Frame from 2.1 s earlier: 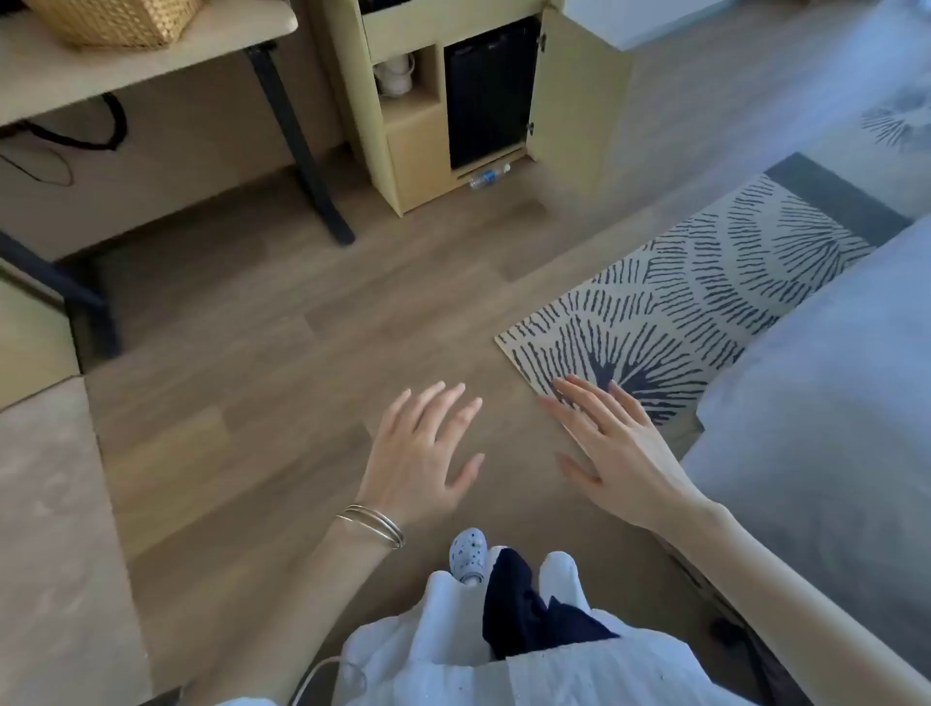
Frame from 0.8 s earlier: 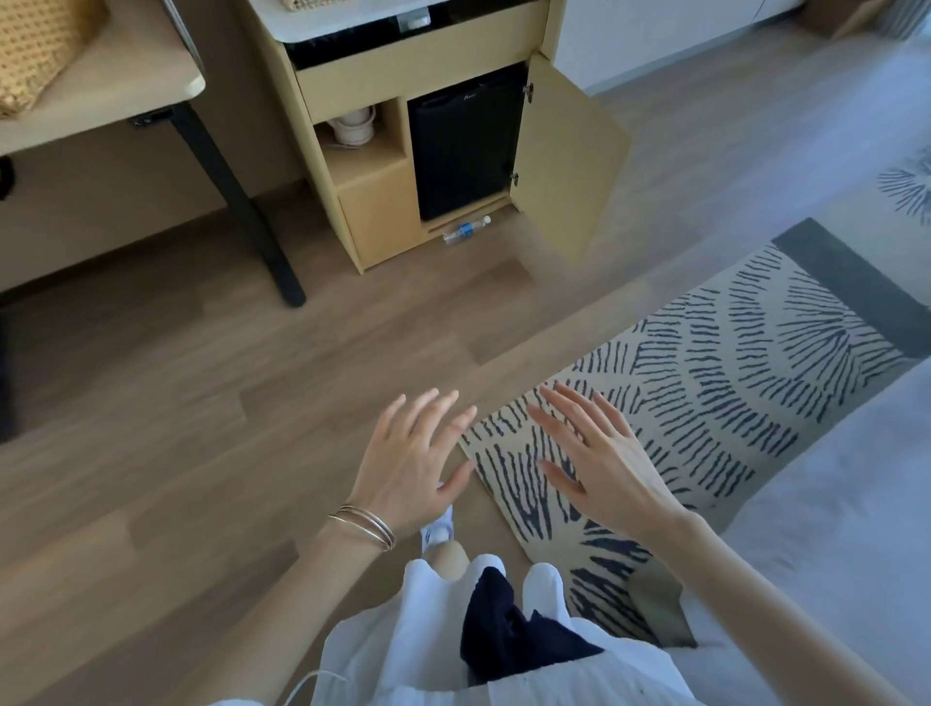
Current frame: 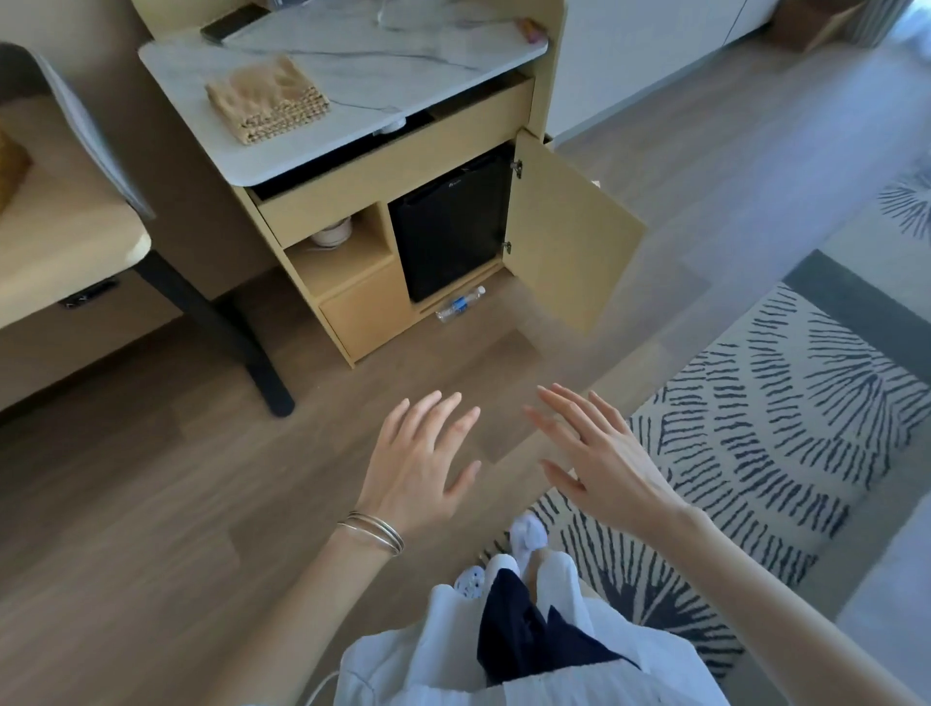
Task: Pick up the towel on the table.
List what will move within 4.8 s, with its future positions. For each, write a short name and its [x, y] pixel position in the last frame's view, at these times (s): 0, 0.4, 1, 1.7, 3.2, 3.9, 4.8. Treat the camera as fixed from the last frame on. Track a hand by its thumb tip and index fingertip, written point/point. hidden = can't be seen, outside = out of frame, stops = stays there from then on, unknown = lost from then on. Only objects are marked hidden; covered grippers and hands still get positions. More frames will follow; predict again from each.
tan towel: [268, 100] [268, 100] [268, 100] [268, 100] [355, 92] [348, 99] [336, 105]
left hand: [471, 458]/[465, 416] [473, 332]/[463, 307] [440, 221]/[427, 212] [333, 137]/[322, 136] [334, 76]/[331, 78] [309, 68]/[314, 46] [320, 117]/[319, 99]
right hand: [542, 463]/[532, 407] [532, 319]/[521, 280] [484, 197]/[470, 174] [370, 115]/[360, 104] [364, 65]/[365, 65] [341, 36]/[332, 38] [333, 82]/[336, 81]

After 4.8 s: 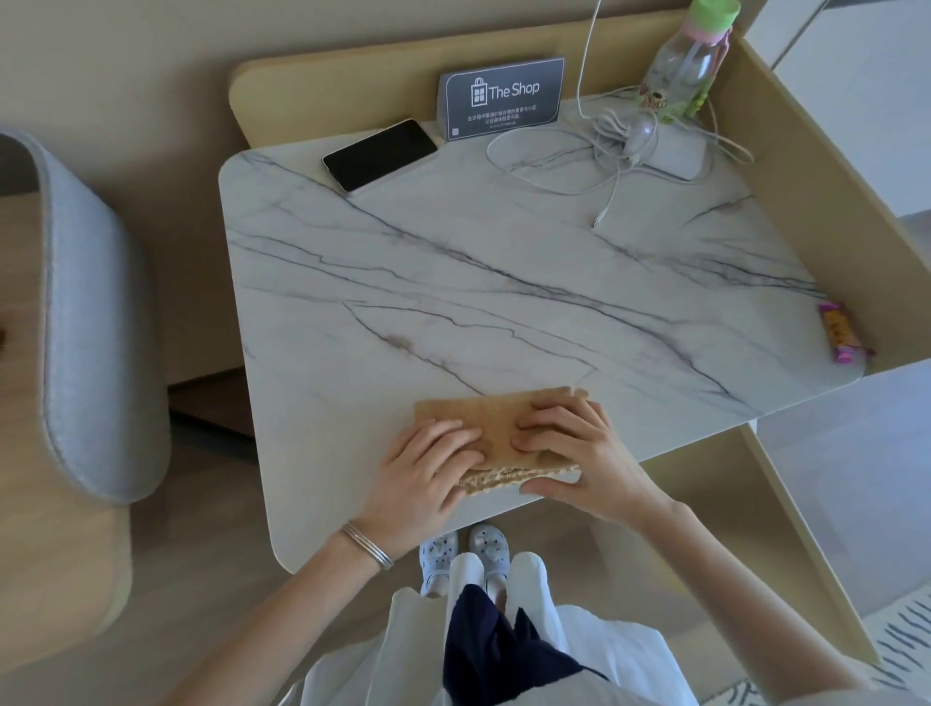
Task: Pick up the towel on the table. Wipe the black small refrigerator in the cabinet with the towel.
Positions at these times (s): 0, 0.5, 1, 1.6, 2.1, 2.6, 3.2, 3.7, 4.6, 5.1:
tan towel: [498, 434] [478, 450] [525, 474] [827, 672] [791, 610] [667, 527] [590, 495] [587, 475] [574, 448] [576, 451]
left hand: [467, 483]/[476, 455] [430, 468]/[433, 454] [445, 452]/[448, 436] [672, 658]/[644, 593] [653, 631]/[630, 574] [590, 538]/[583, 505] [537, 501]/[538, 479] [536, 490]/[537, 470] [529, 469]/[532, 448] [537, 466]/[541, 444]
right hand: [516, 478]/[517, 441] [454, 489]/[448, 410] [499, 476]/[509, 445] [804, 676]/[797, 627] [767, 615]/[762, 570] [652, 523]/[658, 509] [592, 496]/[589, 480] [588, 477]/[590, 463] [567, 449]/[574, 441] [570, 452]/[575, 442]

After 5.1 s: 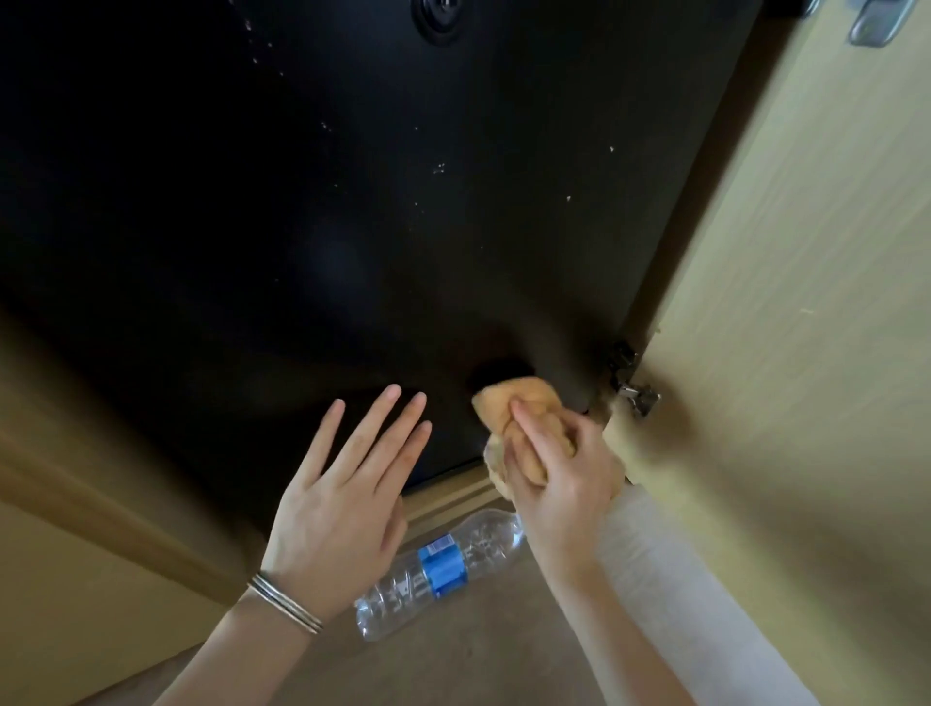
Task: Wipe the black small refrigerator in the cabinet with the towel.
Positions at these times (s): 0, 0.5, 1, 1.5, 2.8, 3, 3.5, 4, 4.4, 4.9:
tan towel: [527, 429] [589, 401] [583, 409] [484, 440] [392, 375] [368, 372] [325, 366] [148, 131] [60, 90] outside
left hand: [400, 493]/[413, 421] [430, 492]/[448, 426] [423, 501]/[439, 435] [251, 581]/[272, 494] [150, 462]/[148, 349] [137, 433]/[132, 312] [111, 443]/[99, 313] [134, 441]/[114, 329] [63, 419]/[32, 291] outside
right hand: [508, 435]/[517, 396] [573, 400]/[590, 372] [575, 401]/[591, 370] [465, 439]/[481, 401] [355, 398]/[337, 328] [324, 388]/[307, 313] [279, 391]/[252, 300] [87, 138]/outside outside outside

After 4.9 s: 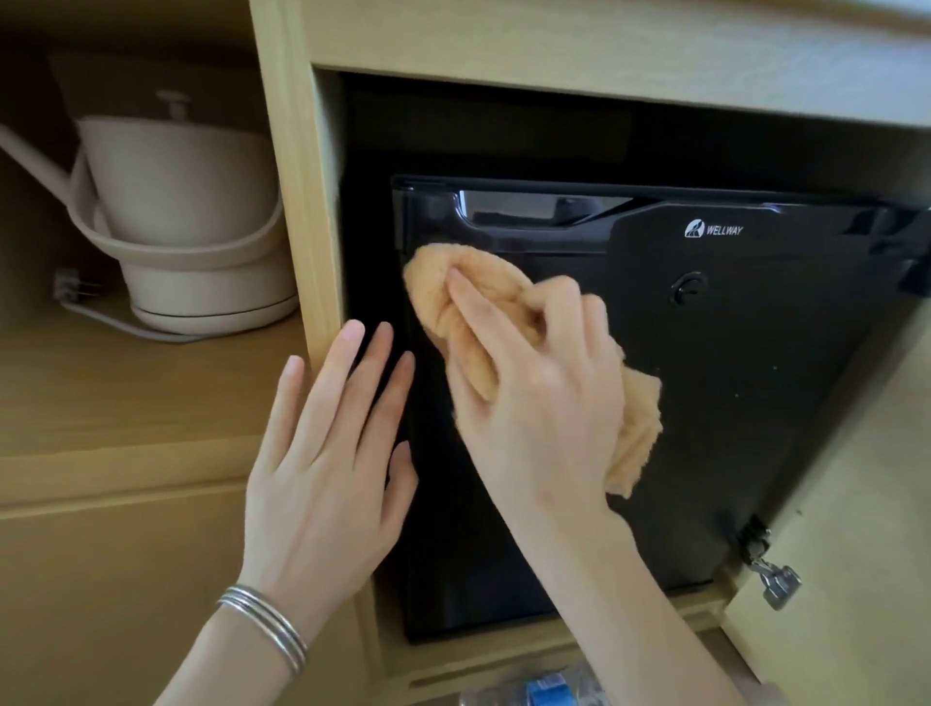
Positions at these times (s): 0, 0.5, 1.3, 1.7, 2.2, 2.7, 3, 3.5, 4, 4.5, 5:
tan towel: [502, 332] [597, 362] [603, 388] [582, 505] [609, 501] [647, 456] [641, 486] [641, 465] [673, 392] [661, 385] [665, 377]
left hand: [395, 427]/[392, 344] [462, 392]/[462, 299] [472, 386]/[485, 301] [489, 397]/[499, 312] [532, 405]/[546, 326] [533, 410]/[551, 331] stops
right hand: [465, 331]/[463, 269] [587, 344]/[615, 281] [584, 377]/[607, 308] [562, 489]/[569, 424] [580, 495]/[593, 430] [629, 454]/[646, 392] [629, 478]/[644, 423] [638, 446]/[643, 388] [671, 368]/[688, 307] [651, 363]/[665, 293] [642, 360]/[669, 285]

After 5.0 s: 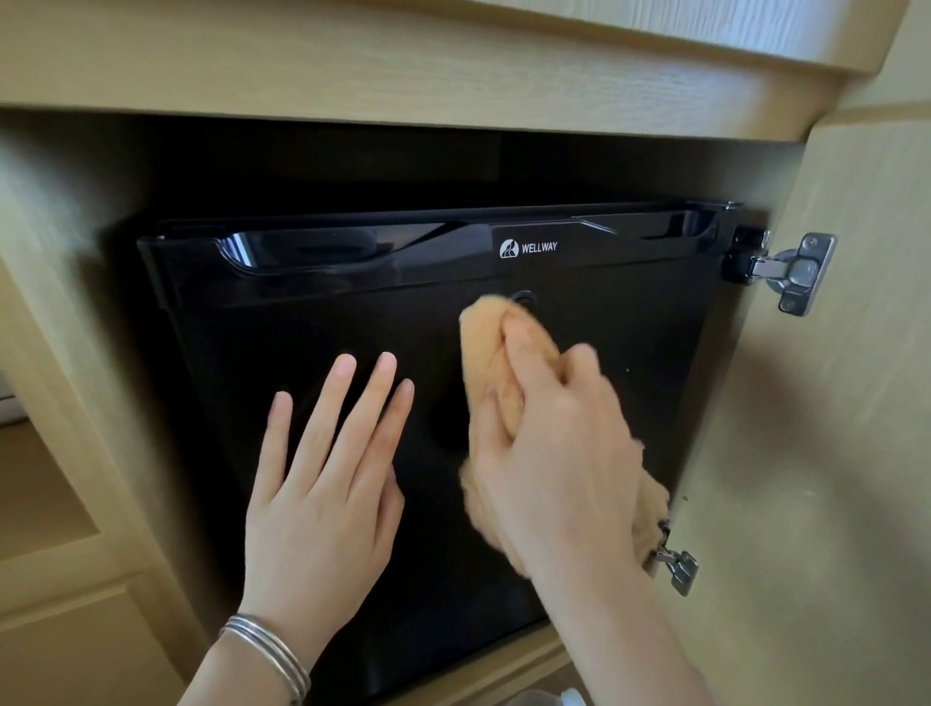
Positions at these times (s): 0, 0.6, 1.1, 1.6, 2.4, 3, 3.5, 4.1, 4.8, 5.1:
tan towel: [502, 400] [504, 406] [519, 444] [501, 378] [537, 487] [613, 530] [602, 490] [653, 416] [675, 418] [645, 436]
left hand: [379, 454]/[392, 371] [376, 456]/[389, 371] [377, 453]/[390, 370] [377, 453]/[390, 370] [427, 468]/[436, 387] [508, 468]/[524, 393] [520, 465]/[535, 390] [530, 441]/[549, 369] [525, 444]/[548, 371] [522, 447]/[547, 372]
right hand: [473, 387]/[497, 304] [483, 385]/[506, 274] [511, 411]/[521, 353] [488, 340]/[515, 275] [529, 467]/[538, 403] [616, 477]/[625, 438] [593, 483]/[588, 435] [665, 365]/[687, 322] [670, 380]/[699, 325] [647, 400]/[658, 354]

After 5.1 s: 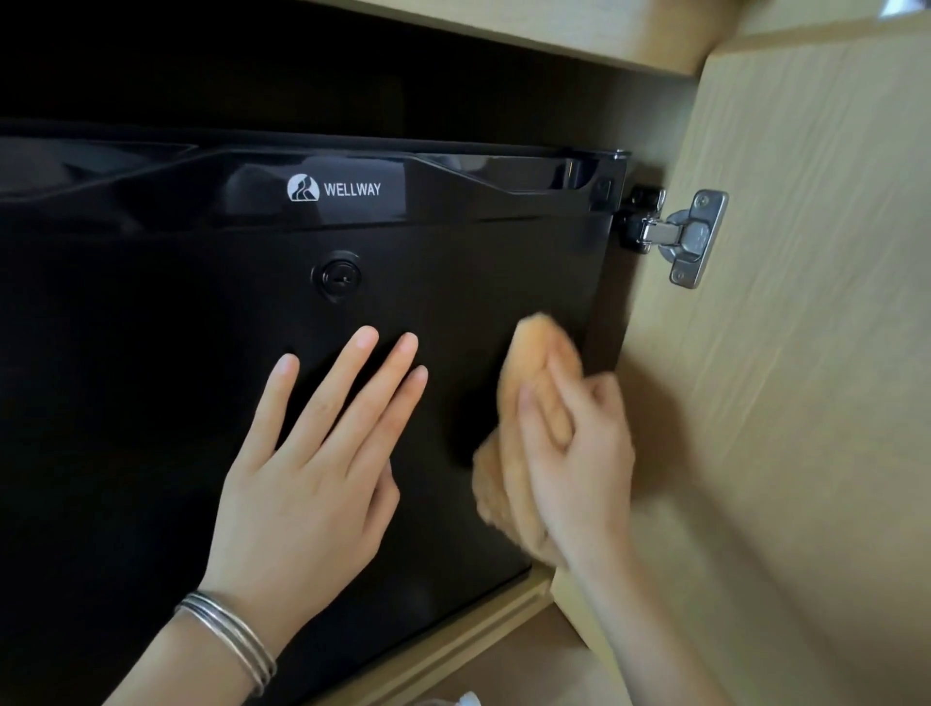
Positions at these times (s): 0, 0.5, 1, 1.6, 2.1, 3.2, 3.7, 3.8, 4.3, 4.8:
tan towel: [524, 429] [567, 348] [475, 377] [388, 424] [524, 452] [423, 462] outside outside [339, 678] outside
left hand: [374, 450]/[404, 357] [370, 450]/[404, 359] [290, 508]/[318, 412] [242, 550]/[273, 444] [261, 558]/[296, 459] outside/[107, 685] outside outside outside/[145, 687] outside
right hand: [527, 388]/[542, 333] [584, 274]/[616, 219] [462, 339]/[484, 266] [354, 425]/[352, 348] [521, 415]/[548, 373] [416, 429]/[445, 369] outside outside/[383, 640] [307, 659]/[346, 609] outside

